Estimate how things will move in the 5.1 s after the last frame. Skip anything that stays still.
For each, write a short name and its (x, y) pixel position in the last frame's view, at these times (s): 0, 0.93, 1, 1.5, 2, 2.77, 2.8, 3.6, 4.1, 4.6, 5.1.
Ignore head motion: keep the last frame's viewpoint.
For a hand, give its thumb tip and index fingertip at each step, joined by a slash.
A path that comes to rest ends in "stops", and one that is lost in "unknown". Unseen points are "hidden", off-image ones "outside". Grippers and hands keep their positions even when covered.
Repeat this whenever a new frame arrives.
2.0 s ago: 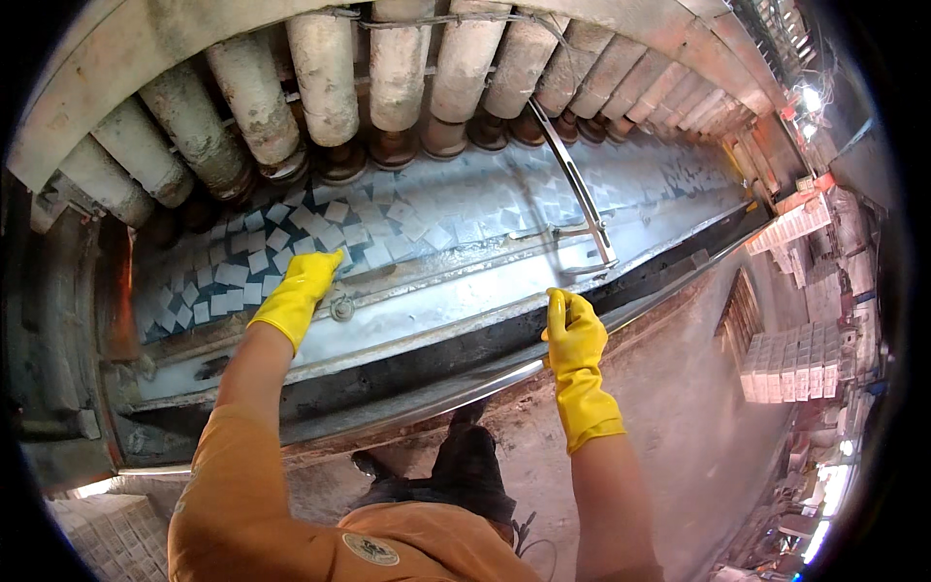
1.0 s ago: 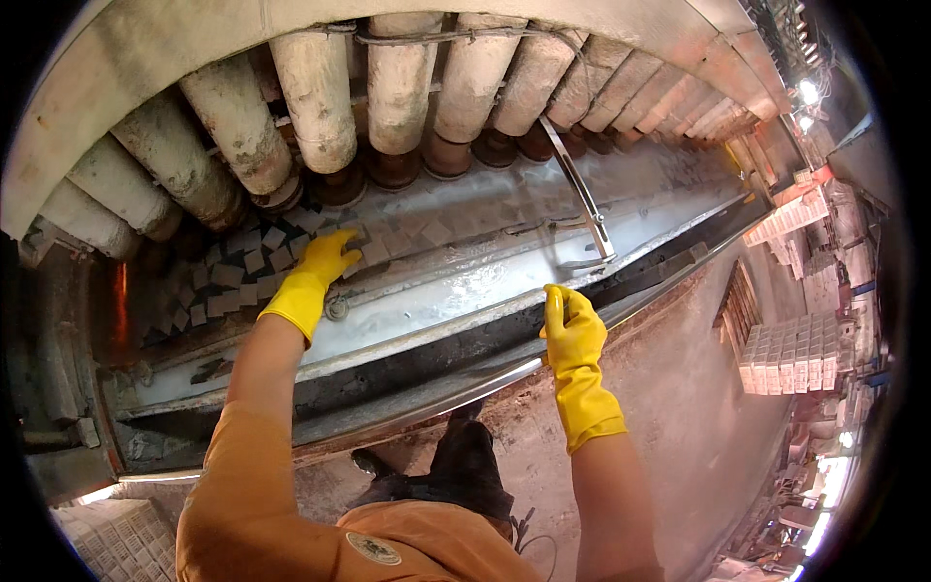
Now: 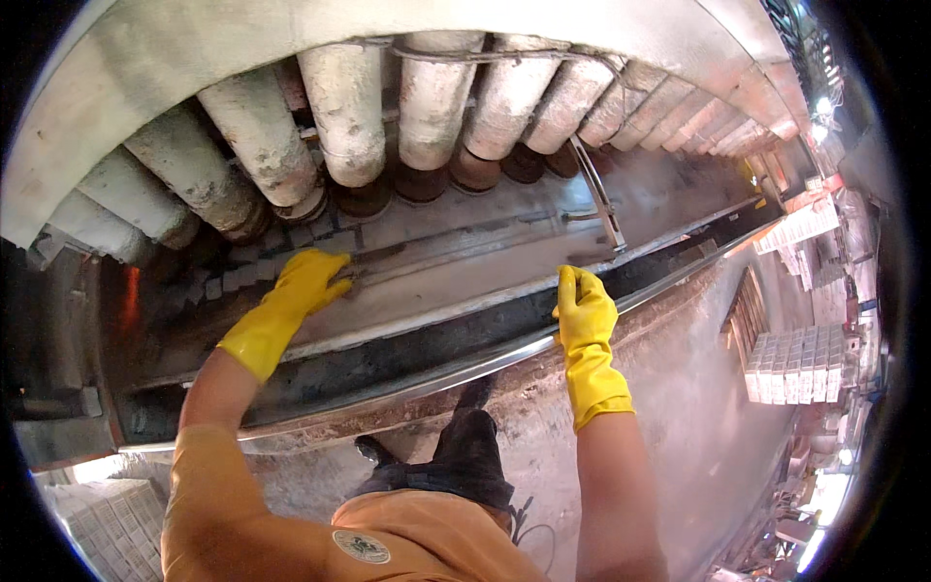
left hand: (344, 284)/(344, 261) (131, 348)/(123, 344) (134, 346)/(126, 343) (141, 375)/(131, 371) (153, 390)/(142, 385) (171, 414)/(157, 407) (172, 415)/(158, 408) (172, 420)/(165, 421) (158, 414)/(151, 411) (152, 407)/(145, 404) (168, 415)/(153, 403)
right hand: (564, 269)/(565, 274) (557, 213)/(567, 220) (563, 215)/(571, 222) (568, 233)/(575, 237) (576, 251)/(584, 248) (587, 279)/(591, 272) (587, 280)/(592, 273) (596, 294)/(620, 273) (587, 298)/(610, 286) (590, 284)/(606, 272) (458, 328)/(487, 309)

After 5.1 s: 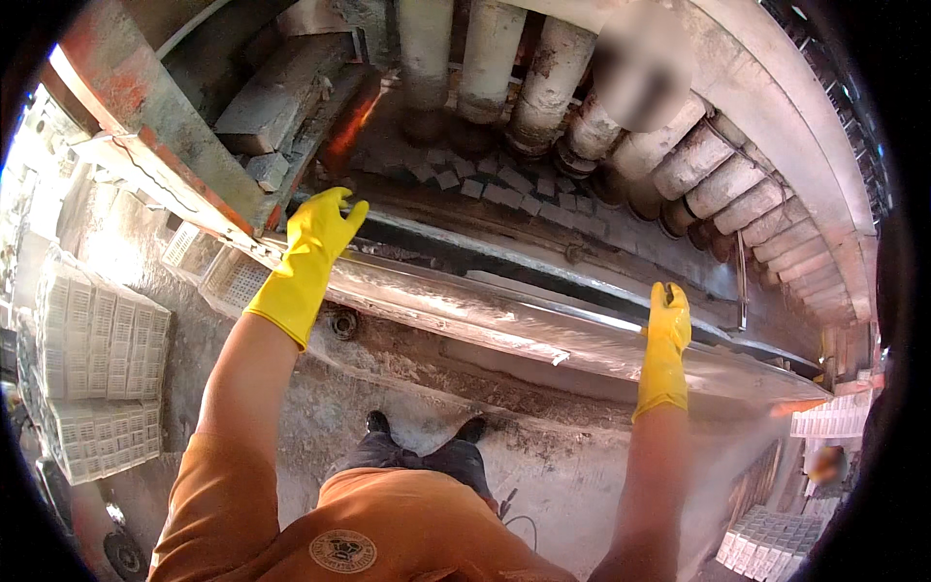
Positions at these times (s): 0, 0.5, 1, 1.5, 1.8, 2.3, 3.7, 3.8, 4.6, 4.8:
left hand: (363, 208)/(345, 191) (336, 201)/(325, 185) (333, 177)/(323, 168) (335, 166)/(323, 161) (333, 170)/(321, 164) (322, 191)/(312, 182) (319, 214)/(311, 204) (319, 213)/(310, 205) (319, 206)/(308, 198) (319, 202)/(308, 194)
right hand: (656, 285)/(670, 288) (668, 284)/(684, 290) (653, 271)/(668, 277) (653, 253)/(665, 266) (656, 264)/(671, 273) (651, 280)/(666, 289) (650, 311)/(664, 317) (650, 312)/(665, 317) (649, 302)/(662, 311) (649, 297)/(663, 306)

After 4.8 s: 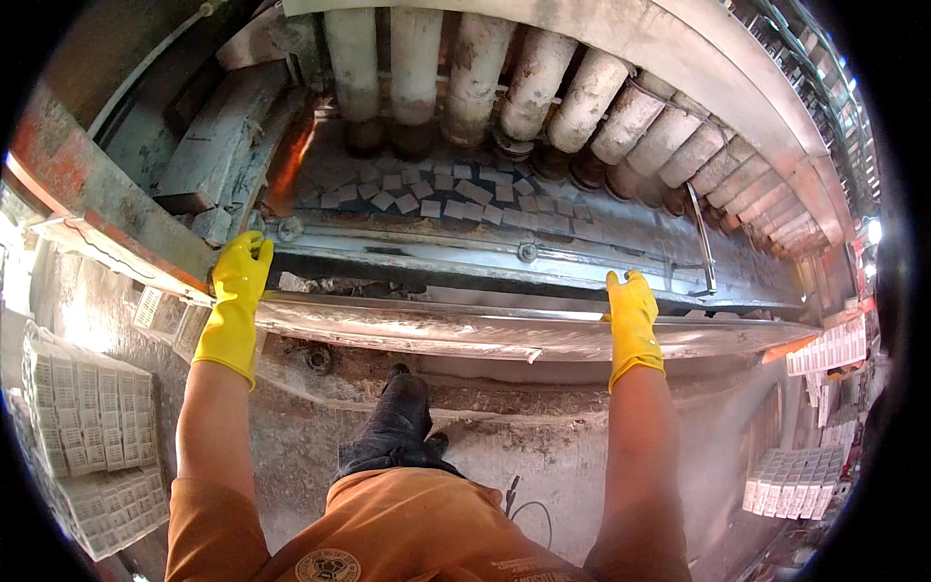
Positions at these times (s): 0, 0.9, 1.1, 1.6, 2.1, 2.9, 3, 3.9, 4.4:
left hand: (267, 242)/(257, 235) (273, 225)/(263, 219) (274, 219)/(263, 214) (276, 206)/(264, 201) (284, 198)/(271, 194) (274, 218)/(264, 214) (275, 220)/(263, 218) (272, 237)/(260, 236) (273, 242)/(262, 241)
right hand: (611, 272)/(628, 278) (615, 256)/(633, 260) (613, 250)/(631, 255) (611, 234)/(628, 240) (612, 233)/(629, 240) (613, 248)/(630, 253) (613, 252)/(630, 257) (617, 270)/(634, 274) (617, 277)/(632, 280)

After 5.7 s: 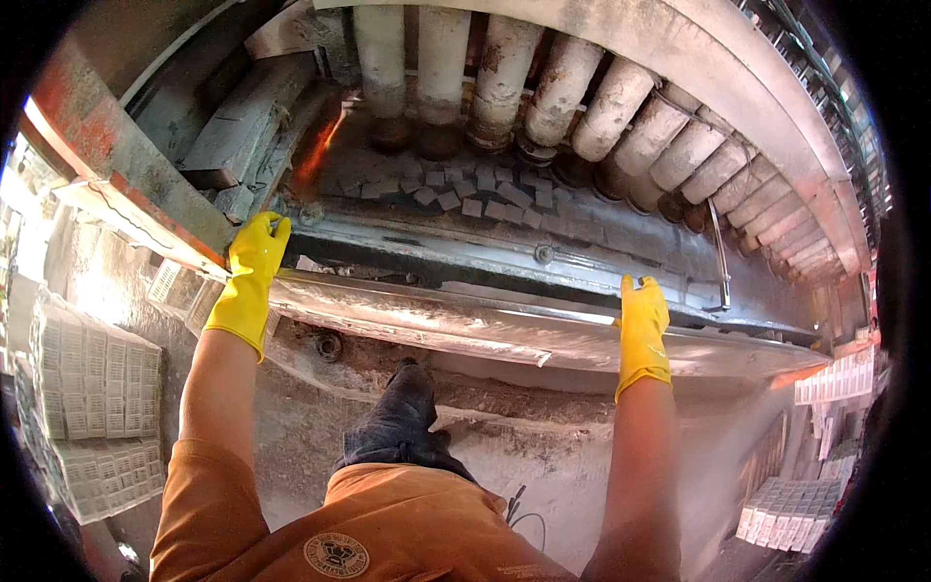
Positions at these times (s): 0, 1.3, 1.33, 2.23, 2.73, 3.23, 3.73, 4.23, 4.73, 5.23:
left hand: (288, 221)/(276, 219) (280, 209)/(269, 206) (282, 209)/(271, 207) (309, 160)/(307, 154) (334, 140)/(331, 136) (338, 147)/(334, 134) (339, 146)/(338, 130) (342, 170)/(326, 149) (351, 205)/(331, 182) (346, 290)/(348, 253)
right hand: (627, 277)/(642, 283) (625, 251)/(639, 259) (627, 253)/(643, 260) (568, 249)/(574, 256) (567, 307)/(572, 301) (565, 338)/(575, 337) (556, 372)/(571, 370) (554, 399)/(568, 391) (557, 386)/(566, 376) (547, 362)/(550, 356)

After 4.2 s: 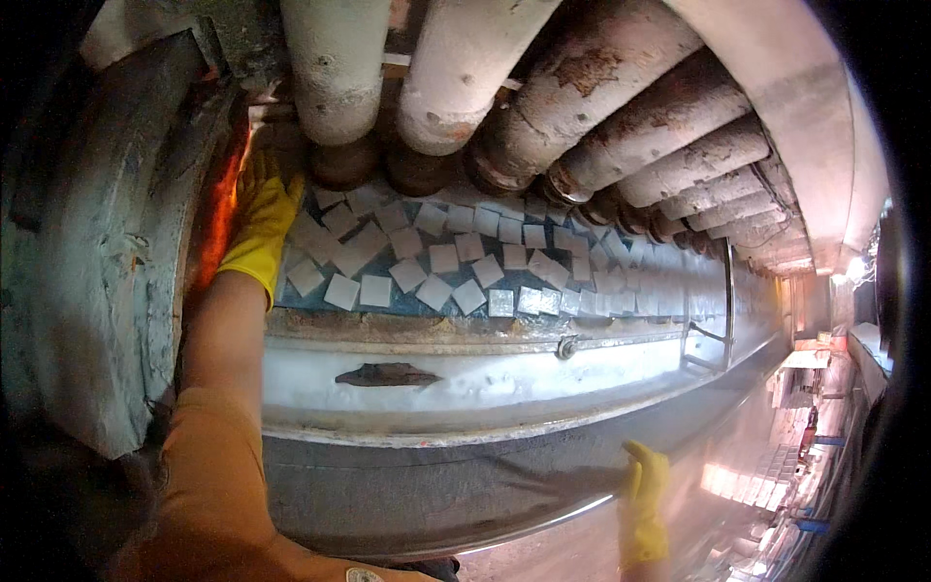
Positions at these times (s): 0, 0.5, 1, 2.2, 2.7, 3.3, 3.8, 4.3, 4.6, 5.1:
left hand: (299, 175)/(276, 145) (317, 227)/(285, 194) (368, 389)/(355, 330) (244, 352)/(211, 339) (240, 330)/(207, 319) (241, 295)/(211, 292) (243, 294)/(213, 298) (242, 335)/(212, 329) (246, 350)/(218, 353) (249, 357)/(218, 353)
right hand: (629, 464)/(630, 446) (628, 450)/(629, 434) (617, 428)/(617, 420) (686, 331)/(705, 322) (687, 315)/(704, 308) (685, 297)/(703, 292) (686, 296)/(703, 289) (691, 321)/(705, 313) (690, 330)/(703, 321) (690, 336)/(700, 328)

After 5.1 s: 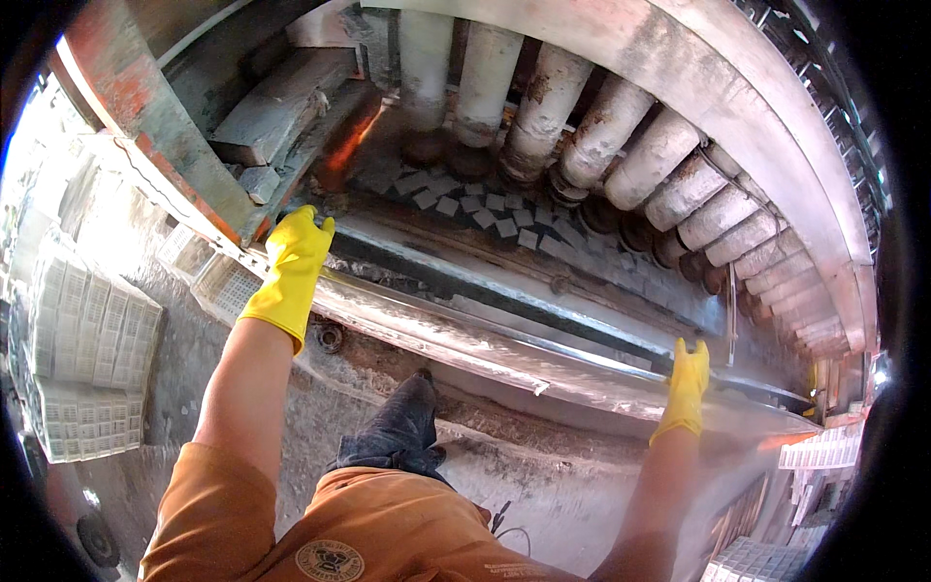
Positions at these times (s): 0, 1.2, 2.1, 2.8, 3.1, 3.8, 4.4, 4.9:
left hand: (331, 220)/(312, 217) (326, 241)/(306, 230) (331, 220)/(312, 214) (333, 209)/(313, 206) (339, 197)/(318, 195) (348, 183)/(327, 183) (342, 197)/(322, 195) (343, 206)/(322, 199)
right hand: (681, 338)/(697, 341) (675, 362)/(694, 365) (682, 337)/(698, 341) (683, 325)/(697, 329) (684, 317)/(698, 321) (684, 306)/(698, 311) (684, 318)/(699, 323) (683, 330)/(700, 331)

